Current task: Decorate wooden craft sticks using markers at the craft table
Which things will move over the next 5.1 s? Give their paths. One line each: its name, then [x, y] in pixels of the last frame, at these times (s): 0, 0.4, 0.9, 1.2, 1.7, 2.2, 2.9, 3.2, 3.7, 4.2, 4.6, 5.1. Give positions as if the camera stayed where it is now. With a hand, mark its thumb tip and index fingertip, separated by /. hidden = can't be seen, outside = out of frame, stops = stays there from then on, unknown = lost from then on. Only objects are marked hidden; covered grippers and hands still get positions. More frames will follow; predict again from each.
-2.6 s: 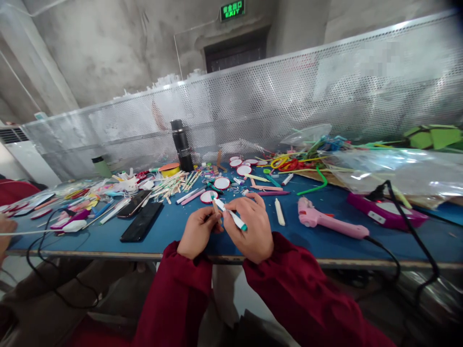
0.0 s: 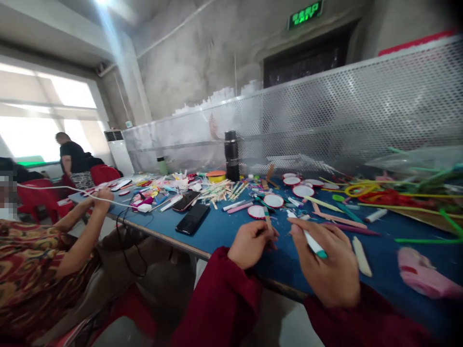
white marker with teal end: [307, 236] [311, 238] [304, 241] [301, 242] [296, 243] stops
left hand: [274, 230]/[277, 237] [275, 229]/[276, 235] [277, 231]/[276, 234] [279, 236]/[277, 235] stops
right hand: [293, 228]/[288, 221] [296, 226]/[292, 220] [295, 234]/[294, 233] [292, 234]/[295, 239] [289, 235]/[290, 244] [287, 234]/[289, 244] [286, 235]/[288, 242] stops

